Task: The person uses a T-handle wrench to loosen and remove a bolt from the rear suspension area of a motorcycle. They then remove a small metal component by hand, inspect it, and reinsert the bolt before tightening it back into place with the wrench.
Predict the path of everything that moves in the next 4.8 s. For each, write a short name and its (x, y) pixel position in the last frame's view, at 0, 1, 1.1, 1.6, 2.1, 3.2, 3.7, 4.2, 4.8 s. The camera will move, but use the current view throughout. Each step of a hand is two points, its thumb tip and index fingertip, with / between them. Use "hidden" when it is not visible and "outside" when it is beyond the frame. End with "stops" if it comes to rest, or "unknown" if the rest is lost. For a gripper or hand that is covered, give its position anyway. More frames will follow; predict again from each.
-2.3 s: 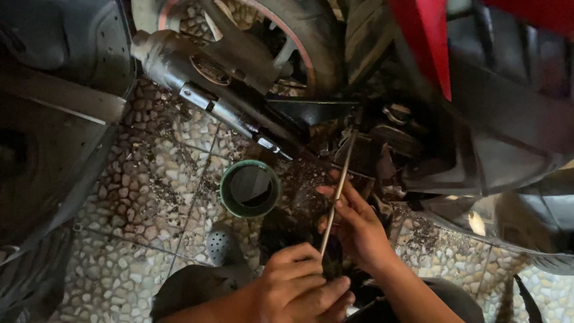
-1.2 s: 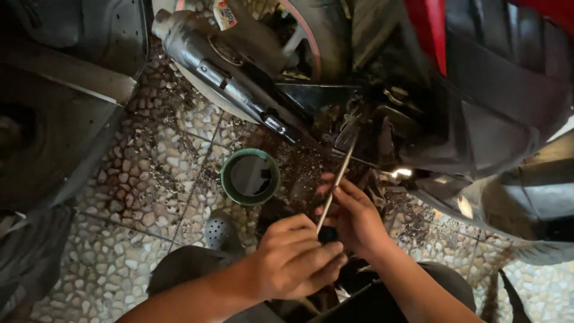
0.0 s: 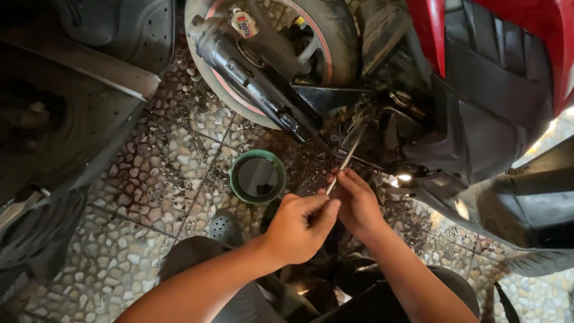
metal T-handle wrench: (340, 172) (359, 203) (360, 205) (357, 198) (363, 206) (336, 199) (337, 197) (332, 191) (332, 192)
left hand: (338, 205)/(329, 218) (366, 268)/(390, 260) (368, 272)/(393, 262) (375, 262)/(378, 250) (322, 221)/(327, 251) (281, 196)/(283, 218) (283, 199)/(285, 218) (276, 190)/(277, 211) (272, 188)/(275, 210)
right hand: (342, 174)/(335, 172) (338, 273)/(329, 266) (338, 285)/(329, 278) (342, 265)/(332, 263) (359, 264)/(370, 270) (371, 223)/(369, 223) (414, 148)/(407, 124) (395, 135)/(397, 116) (343, 247)/(352, 244)

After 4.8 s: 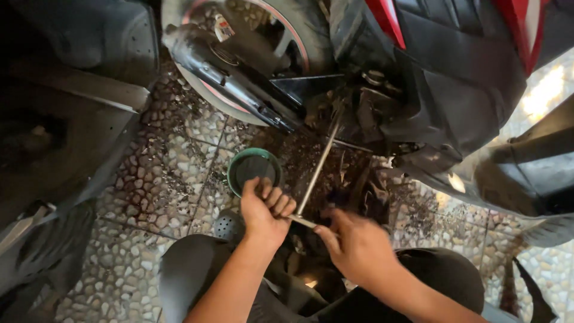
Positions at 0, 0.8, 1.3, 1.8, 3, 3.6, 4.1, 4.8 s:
metal T-handle wrench: (317, 174) (321, 172) (312, 167) (314, 166) (312, 172) (321, 178) (320, 177) (305, 171)
left hand: (259, 178)/(263, 197) (271, 187)/(273, 201) (248, 170)/(257, 187) (249, 170)/(258, 189) (247, 185)/(228, 183) (297, 226)/(278, 213) (284, 230)/(275, 216) (304, 225)/(273, 212)
right hand: (327, 223)/(337, 220) (359, 186)/(346, 193) (350, 199)/(333, 192) (301, 224)/(329, 226) (300, 222)/(327, 225) (320, 231)/(329, 234) (303, 235)/(321, 239) (327, 129)/(311, 134)

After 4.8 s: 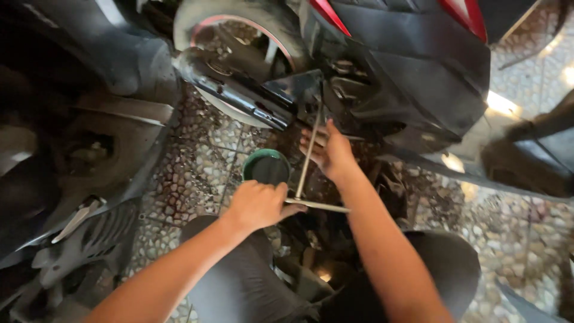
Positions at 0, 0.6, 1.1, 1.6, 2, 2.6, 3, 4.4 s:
metal T-handle wrench: (307, 161) (303, 155) (300, 158) (279, 155) (287, 158) (283, 153) (294, 161) (285, 148)
left hand: (303, 211)/(275, 199) (311, 203)/(286, 201) (290, 197)/(288, 197) (244, 187)/(267, 193) (286, 218)/(278, 180) (296, 185)/(258, 184) (315, 198)/(279, 199) (262, 173)/(270, 189)
right hand: (330, 122)/(316, 129) (316, 108)/(311, 118) (314, 103)/(313, 113) (311, 102)/(303, 115) (315, 103)/(311, 115) (314, 98)/(312, 108) (314, 108)/(315, 113) (316, 102)/(312, 106)

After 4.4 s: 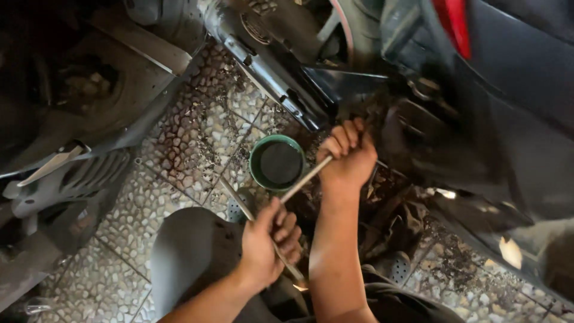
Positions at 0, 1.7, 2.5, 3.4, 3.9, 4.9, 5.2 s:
metal T-handle wrench: (311, 175) (327, 197) (321, 185) (336, 185) (334, 177) (320, 176) (326, 178)
left hand: (274, 199)/(277, 222) (274, 312)/(280, 300) (275, 228)/(259, 223) (303, 221)/(293, 238) (295, 204)/(291, 211) (278, 196)/(284, 231) (299, 201)/(300, 231)
right hand: (367, 126)/(361, 131) (366, 136)/(372, 126) (373, 131)/(378, 124) (375, 127)/(384, 119) (378, 127)/(380, 134) (377, 123)/(369, 137) (373, 123)/(369, 131)

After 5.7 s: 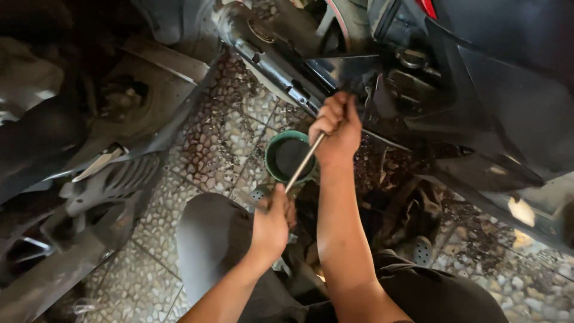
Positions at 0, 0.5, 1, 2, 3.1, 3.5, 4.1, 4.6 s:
metal T-handle wrench: (309, 155) (303, 113) (339, 187) (317, 168) (340, 129) (342, 126) (337, 120) (343, 123)
left hand: (281, 188)/(282, 213) (272, 91)/(264, 114) (318, 208)/(327, 193) (292, 218)/(292, 208) (320, 179)/(313, 168) (323, 173)/(313, 161) (324, 160)/(313, 147) (334, 162)/(318, 148)
right hand: (356, 97)/(349, 104) (340, 87)/(325, 103) (351, 143)/(345, 144) (314, 162)/(314, 159) (349, 115)/(344, 111) (350, 114)/(346, 108) (341, 118)/(329, 119) (376, 122)/(345, 129)

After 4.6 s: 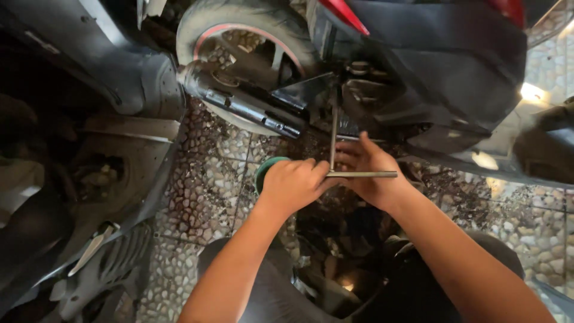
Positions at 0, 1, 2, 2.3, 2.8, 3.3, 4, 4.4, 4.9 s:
metal T-handle wrench: (334, 144) (325, 143) (318, 139) (328, 136) (331, 140) (326, 137) (332, 140) (336, 145) (334, 140)
left hand: (337, 181)/(318, 174) (321, 197)/(304, 178) (288, 153)/(333, 161) (350, 199)/(346, 197) (341, 169)/(336, 175) (313, 163)/(298, 144) (308, 172)/(321, 146) (346, 178)/(330, 173) (317, 169)/(299, 156)
right hand: (361, 132)/(335, 147) (347, 197)/(363, 197) (347, 120)/(317, 136) (335, 124)/(325, 126) (338, 116)/(329, 117) (333, 114)/(325, 115) (339, 113)/(331, 118) (340, 113)/(336, 115) (340, 107)/(332, 112)

